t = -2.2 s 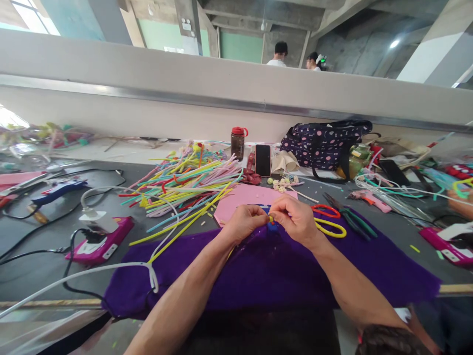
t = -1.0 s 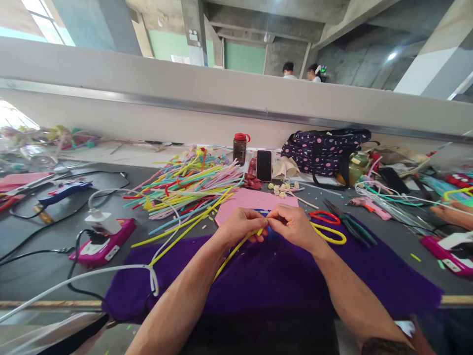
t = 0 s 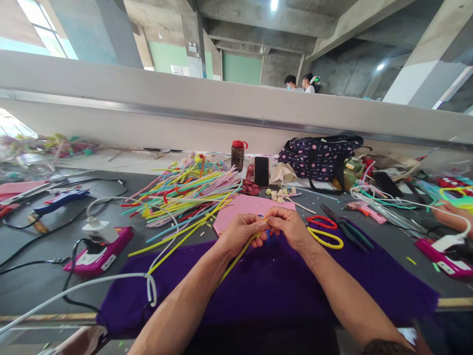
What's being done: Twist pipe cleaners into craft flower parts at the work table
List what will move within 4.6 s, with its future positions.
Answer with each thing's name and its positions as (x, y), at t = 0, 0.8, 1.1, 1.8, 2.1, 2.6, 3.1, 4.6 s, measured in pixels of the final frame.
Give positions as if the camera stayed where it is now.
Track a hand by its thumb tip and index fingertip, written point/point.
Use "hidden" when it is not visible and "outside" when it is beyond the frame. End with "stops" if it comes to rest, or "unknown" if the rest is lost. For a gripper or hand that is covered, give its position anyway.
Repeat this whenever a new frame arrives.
yellow pipe cleaner with coiled tip: (238, 257) (239, 258) (240, 261) (267, 259) (282, 255) (283, 256) (293, 262) (304, 260)
left hand: (267, 223)/(266, 230) (265, 220)/(266, 229) (265, 223)/(267, 229) (261, 215)/(263, 218) (257, 211)/(260, 220) (260, 217)/(256, 224) (259, 217)/(257, 225) (263, 218)/(258, 226)
right hand: (268, 221)/(265, 222) (267, 218)/(263, 217) (268, 217)/(266, 220) (262, 221)/(262, 218) (264, 224)/(264, 224) (260, 228)/(261, 230) (264, 224)/(262, 227) (268, 224)/(262, 221)

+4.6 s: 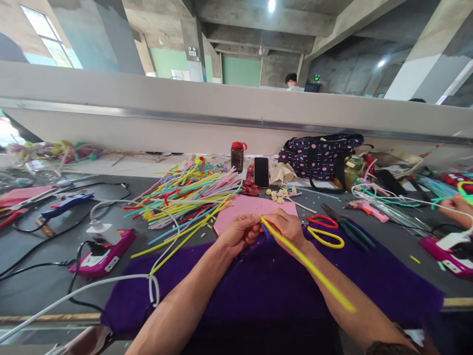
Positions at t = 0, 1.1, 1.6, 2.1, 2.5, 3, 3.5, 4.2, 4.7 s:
yellow pipe cleaner with coiled tip: (303, 259) (260, 227) (263, 222) (265, 215) (260, 213) (251, 257) (243, 262) (240, 263) (239, 264)
left hand: (261, 218)/(257, 226) (259, 216)/(256, 225) (262, 219)/(262, 226) (262, 218)/(265, 221) (263, 217)/(263, 215) (250, 213)/(248, 218) (264, 221)/(263, 226) (265, 222)/(262, 228) (266, 225)/(264, 230)
right hand: (267, 224)/(260, 221) (267, 223)/(262, 217) (268, 223)/(264, 222) (266, 218)/(266, 222) (267, 217)/(264, 216) (269, 218)/(267, 216) (270, 217)/(269, 220) (269, 220)/(269, 224) (268, 219)/(270, 226)

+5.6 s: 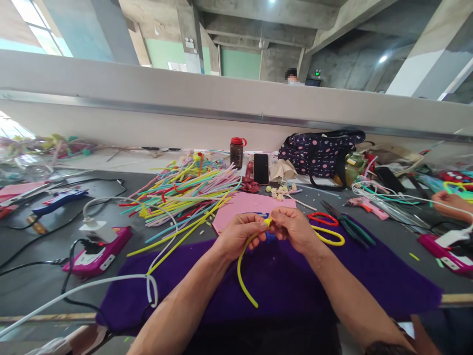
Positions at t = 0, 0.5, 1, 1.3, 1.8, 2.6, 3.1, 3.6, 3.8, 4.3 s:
yellow pipe cleaner with coiled tip: (239, 262) (241, 261) (241, 260) (240, 261) (239, 260) (246, 264) (237, 267) (256, 277) (252, 273) (259, 259)
left hand: (268, 224)/(264, 230) (265, 218)/(261, 225) (264, 216)/(261, 224) (268, 221)/(264, 227) (268, 221)/(262, 228) (264, 220)/(267, 228) (266, 221)/(268, 228) (273, 226)/(270, 233) (270, 225)/(269, 231) (276, 235)/(272, 240)
right hand: (271, 215)/(272, 224) (272, 219)/(266, 216) (272, 217)/(266, 213) (270, 219)/(265, 220) (268, 218)/(267, 224) (271, 219)/(265, 215) (275, 208)/(269, 218) (270, 217)/(270, 224) (272, 210)/(266, 219) (277, 206)/(278, 212)

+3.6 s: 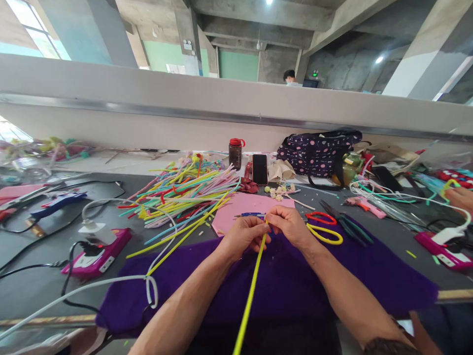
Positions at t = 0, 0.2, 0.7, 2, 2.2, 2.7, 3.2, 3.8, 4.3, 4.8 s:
yellow pipe cleaner with coiled tip: (254, 276) (251, 273) (258, 259) (260, 268) (261, 263) (264, 256) (265, 264) (263, 266) (251, 250) (250, 267)
left hand: (271, 226)/(268, 233) (267, 225)/(267, 231) (274, 234)/(270, 239) (270, 228)/(269, 235) (271, 228)/(272, 237) (270, 226)/(270, 236) (259, 216)/(258, 222) (257, 216)/(253, 225) (243, 204)/(243, 208) (261, 225)/(264, 213)
right hand: (268, 217)/(268, 224) (270, 210)/(264, 219) (275, 206)/(276, 212) (266, 216)/(266, 221) (270, 211)/(270, 218) (267, 211)/(265, 218) (260, 223)/(263, 231) (254, 228)/(260, 236) (249, 247)/(255, 254) (267, 213)/(267, 223)

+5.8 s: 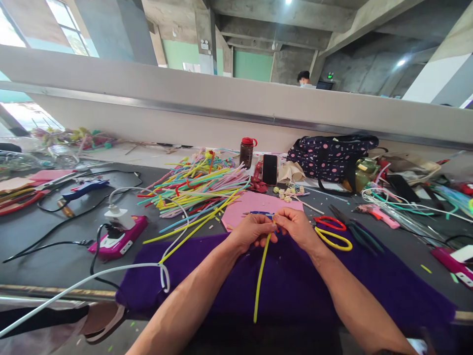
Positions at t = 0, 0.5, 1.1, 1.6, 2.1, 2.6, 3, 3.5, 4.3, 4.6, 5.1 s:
yellow pipe cleaner with coiled tip: (262, 267) (263, 265) (262, 261) (269, 259) (261, 257) (258, 259) (258, 259) (258, 259) (250, 240) stops
yellow pipe cleaner: (199, 227) (199, 227) (199, 227) (196, 229) (198, 232) (213, 230) (209, 222) (212, 224) (216, 226) stops
yellow pipe cleaner: (189, 224) (189, 224) (189, 224) (191, 224) (196, 225) (214, 221) (205, 225) (206, 226) (212, 226) stops
left hand: (277, 225)/(273, 232) (278, 225)/(275, 233) (282, 233)/(278, 238) (228, 204)/(230, 199) (227, 204)/(228, 205) (247, 205)/(248, 205) (242, 199)/(243, 202) (246, 204)/(247, 205) stops
right hand: (275, 217)/(276, 223) (276, 215)/(276, 221) (281, 210)/(281, 217) (287, 220)/(293, 228) (291, 211)/(294, 223) (289, 210)/(292, 219) (270, 191)/(268, 195) (273, 206)/(270, 206) (287, 243)/(276, 233) (288, 242)/(276, 233) (291, 239)/(283, 238)

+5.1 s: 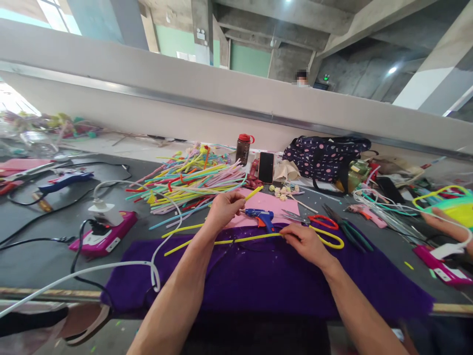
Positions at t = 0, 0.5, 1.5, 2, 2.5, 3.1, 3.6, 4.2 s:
yellow pipe cleaner with coiled tip: (249, 239) (262, 264) stops
yellow pipe cleaner: (211, 224) (208, 221) (253, 215) (256, 237) (248, 239) (269, 215) (239, 234) (237, 233)
yellow pipe cleaner: (208, 223) (203, 225) (196, 220) stops
left hand: (246, 202)/(246, 204) (244, 199)/(242, 201) (239, 199)/(240, 192) (267, 211)/(270, 217) (266, 210)/(265, 215) (256, 202)/(255, 202) (261, 204)/(259, 208) (256, 197)/(256, 202)
right hand: (286, 237)/(279, 236) (277, 210)/(272, 208) (278, 191)/(276, 196) (273, 192)/(268, 198) (268, 205)/(259, 202) (264, 211)/(255, 202) (261, 209)/(252, 198) (267, 200)/(269, 204)

